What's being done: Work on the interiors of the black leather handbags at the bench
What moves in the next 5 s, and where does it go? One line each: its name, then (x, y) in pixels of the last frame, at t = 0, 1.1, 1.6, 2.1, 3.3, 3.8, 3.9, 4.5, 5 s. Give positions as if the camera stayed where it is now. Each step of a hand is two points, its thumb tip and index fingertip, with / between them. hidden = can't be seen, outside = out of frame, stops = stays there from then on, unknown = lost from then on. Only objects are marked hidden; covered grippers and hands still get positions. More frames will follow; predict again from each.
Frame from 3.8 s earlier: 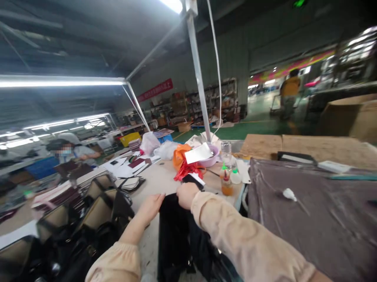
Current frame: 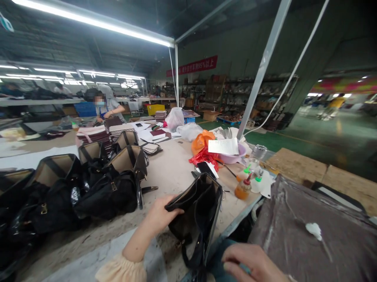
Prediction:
black leather handbag: (197, 218) (194, 235) (198, 237) (199, 235) (200, 238) (200, 239) (200, 239) (201, 239) (201, 236)

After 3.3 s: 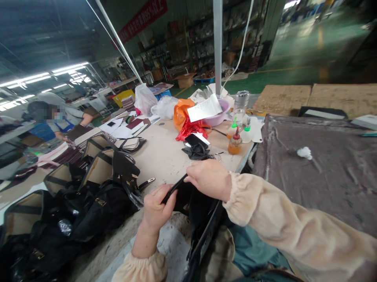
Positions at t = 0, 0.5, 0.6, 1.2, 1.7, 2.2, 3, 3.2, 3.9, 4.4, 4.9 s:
black leather handbag: (199, 215) (200, 216) (200, 216) (200, 216) (199, 213) (201, 209) (201, 210) (201, 210) (201, 209) (203, 206) (205, 201)
left hand: (176, 193)/(177, 188) (179, 196)/(174, 188) (179, 195)/(174, 188) (177, 194)/(177, 184) (175, 191)/(179, 185) (173, 189)/(178, 183) (174, 189)/(177, 184) (174, 189)/(177, 185) (176, 190)/(177, 188) (181, 175)/(178, 183) (183, 176)/(178, 186)
right hand: (186, 179)/(194, 179) (182, 191)/(185, 191) (182, 191)/(184, 193) (182, 186)/(186, 189) (182, 183)/(186, 183) (189, 177)/(195, 178) (189, 175)/(195, 176) (189, 175)/(195, 175) (189, 175)/(193, 174) (194, 169)/(192, 162) (198, 166)/(197, 164)

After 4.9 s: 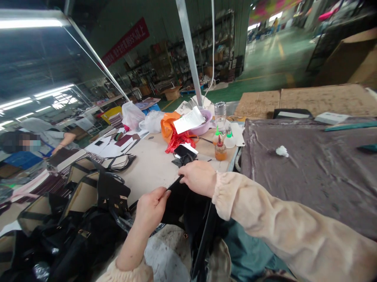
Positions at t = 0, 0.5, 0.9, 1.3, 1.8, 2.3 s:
left hand: (169, 192)/(165, 202) (169, 192)/(166, 202) (174, 188)/(175, 185) (174, 182)/(175, 185) (174, 182)/(176, 185) (179, 180)/(179, 182)
right hand: (182, 179)/(182, 178) (182, 179)/(183, 178) (182, 179)/(184, 178) (186, 175)/(183, 167) (186, 173)/(188, 172) (186, 172)/(188, 172)

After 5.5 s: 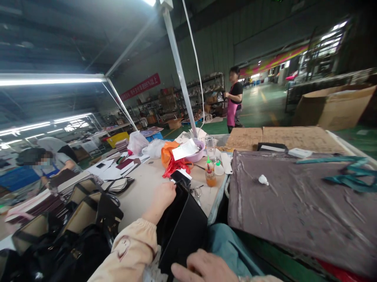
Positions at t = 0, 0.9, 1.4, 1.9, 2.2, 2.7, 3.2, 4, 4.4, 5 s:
black leather handbag: (181, 229) (172, 210) (162, 215) (169, 243) (176, 247) (175, 237) (173, 235) (169, 238) stops
left hand: (175, 186)/(173, 189) (148, 195)/(146, 204) (129, 209)/(128, 221) unknown
right hand: (178, 281)/(169, 270) (201, 226)/(193, 198) (187, 208)/(183, 204) (192, 215)/(189, 215) (190, 214)/(188, 213) (190, 214)/(187, 212) (184, 206)/(181, 199) (183, 206)/(184, 208) (184, 206)/(186, 211) (177, 208)/(176, 208)

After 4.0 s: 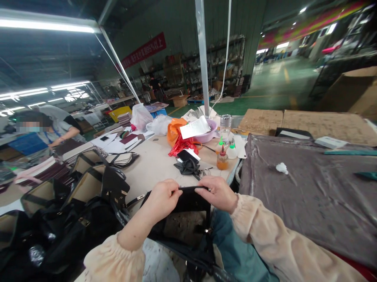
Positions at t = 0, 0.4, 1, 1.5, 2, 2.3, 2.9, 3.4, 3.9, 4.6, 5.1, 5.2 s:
black leather handbag: (181, 222) (181, 224) (182, 224) (181, 224) (179, 226) (179, 228) (179, 226) (177, 223) (177, 223) (175, 228) (177, 224) (178, 224)
left hand: (181, 191)/(177, 199) (181, 191)/(177, 199) (180, 190)/(177, 197) (174, 190)/(171, 196) (173, 189)/(171, 194) (174, 190)/(171, 196) (173, 187)/(171, 193) (167, 190)/(162, 196) (164, 186)/(160, 193) (162, 189)/(160, 195) (159, 194)/(156, 200) (158, 191)/(157, 198)
right hand: (198, 190)/(198, 192) (198, 190)/(201, 195) (190, 191)/(189, 191) (190, 187)/(193, 190) (190, 189)/(195, 193) (190, 189)/(195, 193) (183, 189)/(188, 189) (178, 185)/(184, 188) (178, 185)/(185, 187) (169, 189)/(175, 191) (172, 187)/(177, 188) (174, 187)/(179, 189)

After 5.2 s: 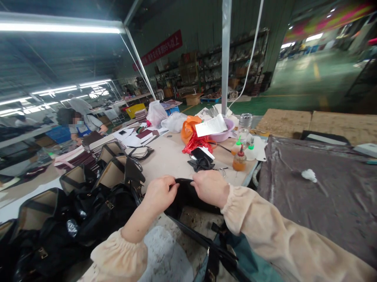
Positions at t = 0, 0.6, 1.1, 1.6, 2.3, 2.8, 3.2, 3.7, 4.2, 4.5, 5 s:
black leather handbag: (197, 218) (198, 218) (198, 219) (197, 219) (204, 214) (198, 215) (196, 212) (200, 207) stops
left hand: (178, 184)/(176, 190) (181, 180)/(178, 186) (181, 180)/(178, 186) (180, 179)/(176, 185) (181, 178)/(177, 185) (180, 180)/(177, 186) (180, 180)/(178, 186) (179, 188)/(180, 178) (185, 173)/(182, 177) stops
right hand: (193, 182)/(198, 184) (196, 183)/(200, 185) (194, 184)/(200, 185) (184, 181)/(189, 182) (217, 188)/(226, 192) (203, 191)/(213, 192) (185, 180)/(192, 182) (194, 173)/(199, 177) stops

